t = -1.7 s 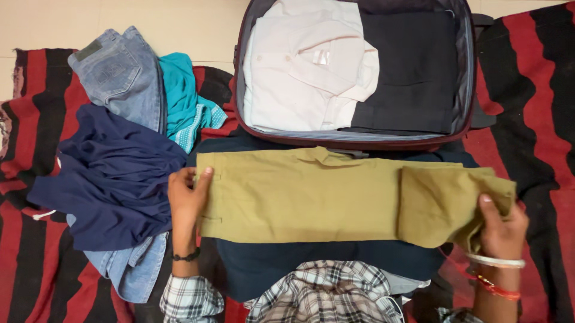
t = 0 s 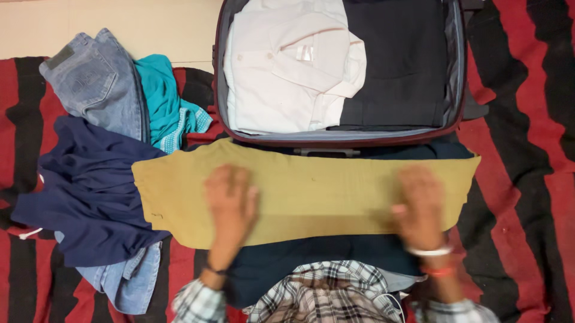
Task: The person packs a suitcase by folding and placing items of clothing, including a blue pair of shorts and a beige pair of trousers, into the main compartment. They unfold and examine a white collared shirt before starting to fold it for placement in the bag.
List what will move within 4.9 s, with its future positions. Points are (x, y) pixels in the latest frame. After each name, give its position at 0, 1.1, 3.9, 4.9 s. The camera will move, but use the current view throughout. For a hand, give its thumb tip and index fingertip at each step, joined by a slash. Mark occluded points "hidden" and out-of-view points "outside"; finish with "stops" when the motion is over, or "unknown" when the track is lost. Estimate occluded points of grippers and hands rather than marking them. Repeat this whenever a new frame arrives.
khaki trousers: (310, 196) (308, 196) (308, 146) (302, 169)
left hand: (254, 192)/(244, 172) (267, 244)/(264, 224) (162, 77)/(151, 67) (237, 131)/(223, 107)
right hand: (396, 207)/(407, 176) (425, 198)/(446, 176) unknown

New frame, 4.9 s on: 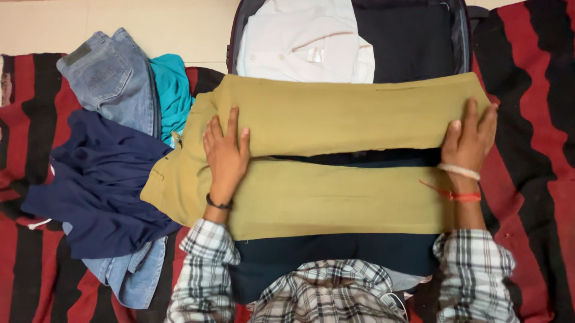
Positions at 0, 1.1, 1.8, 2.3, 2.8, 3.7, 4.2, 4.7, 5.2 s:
khaki trousers: (310, 170) (306, 150) (299, 151) (295, 157) (319, 176) (364, 173) (352, 181) (349, 182) (344, 179)
left hand: (247, 131)/(235, 107) (222, 233)/(206, 228) (211, 227)/(204, 217) (220, 222)/(193, 201) (221, 199)/(218, 139) (265, 188)/(272, 183) (243, 206)/(241, 206) (309, 123)/(312, 108) (327, 110)/(331, 98)
right hand: (451, 123)/(466, 100) (382, 124)/(382, 116) (277, 106)/(280, 94) (328, 128)/(316, 121) (402, 199)/(387, 191) (418, 204)/(416, 195) (425, 163)/(435, 154) (383, 106)/(384, 102) (350, 99)/(349, 100)

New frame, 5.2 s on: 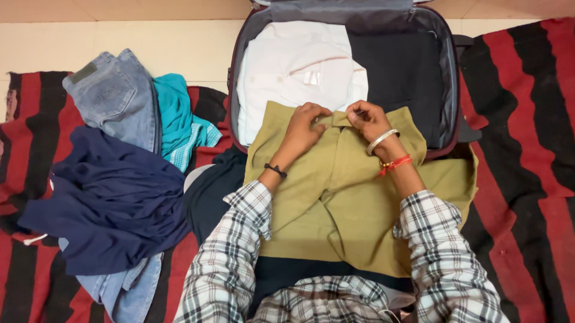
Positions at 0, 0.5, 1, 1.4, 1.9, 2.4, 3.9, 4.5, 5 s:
left hand: (325, 127)/(328, 115) (327, 124)/(327, 121) (326, 115)/(324, 113) (324, 114)/(324, 111) (322, 109)/(325, 106) (334, 121)/(332, 115) (338, 128)/(341, 126) (335, 153)/(340, 147) (333, 179)/(340, 173)
right hand: (347, 116)/(346, 117) (339, 122)/(341, 117) (368, 106)/(376, 100) (376, 120)/(384, 120) (339, 127)/(350, 97) (348, 126)/(349, 104) (337, 109)/(342, 109) (337, 106)/(343, 105) (339, 105)/(345, 103)

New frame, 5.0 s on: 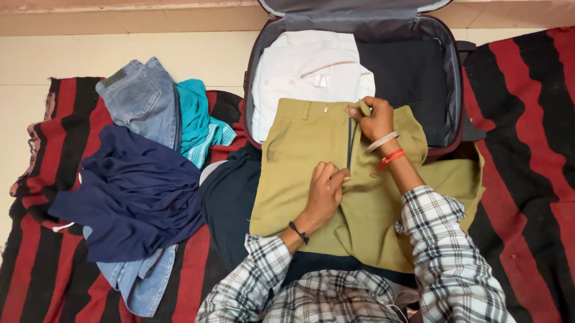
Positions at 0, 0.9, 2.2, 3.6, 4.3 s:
khaki trousers: (357, 190) (352, 190) (347, 179) (353, 208) (340, 211)
left hand: (342, 179)/(348, 173) (286, 141)/(282, 141) (268, 219)/(267, 200) (277, 265)/(285, 247) (260, 182)/(250, 169)
right hand: (350, 109)/(356, 107) (410, 148)/(420, 147) (409, 223)/(416, 209) (476, 264)/(462, 262) (402, 189)/(416, 172)

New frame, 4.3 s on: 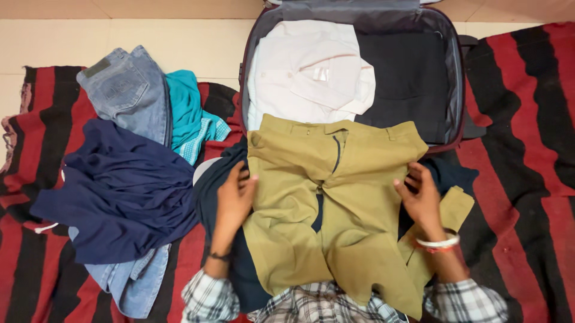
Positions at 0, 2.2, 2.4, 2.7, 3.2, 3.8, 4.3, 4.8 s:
khaki trousers: (337, 206) hidden (64, 228) (63, 180) (121, 160) stops
right hand: (398, 183)/(411, 167) (337, 242)/(330, 212) (339, 239)/(332, 212) (342, 236)/(336, 211) (358, 211)/(354, 192) (373, 122)/(370, 116) (370, 126)/(369, 120) (372, 129)/(372, 123)

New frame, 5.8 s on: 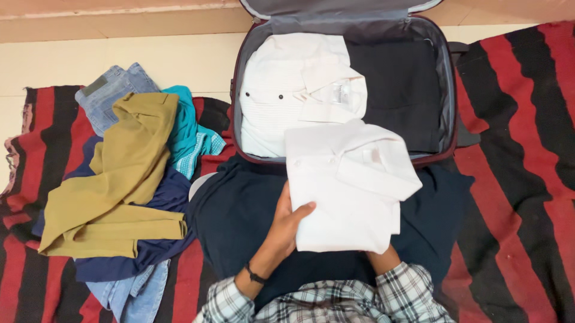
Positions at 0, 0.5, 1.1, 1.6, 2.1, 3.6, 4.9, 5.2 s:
white collared shirt with pale buttons: (349, 187) (352, 186) (338, 185) (328, 188) (324, 188) (348, 194) (317, 192) (316, 190)
left hand: (315, 204)/(304, 174) (328, 196)/(309, 162) (301, 182)/(318, 167) (285, 187)/(311, 177) (264, 189)/(298, 182) (244, 200)/(248, 181) (220, 197)/(200, 180) (314, 212)/(302, 189)
right hand: (355, 183)/(340, 169) (366, 189)/(350, 171) (319, 201)/(331, 166) (296, 207)/(311, 176) (307, 204)/(305, 182) (457, 191)/(450, 174) (421, 185)/(432, 170) (382, 187)/(384, 171)

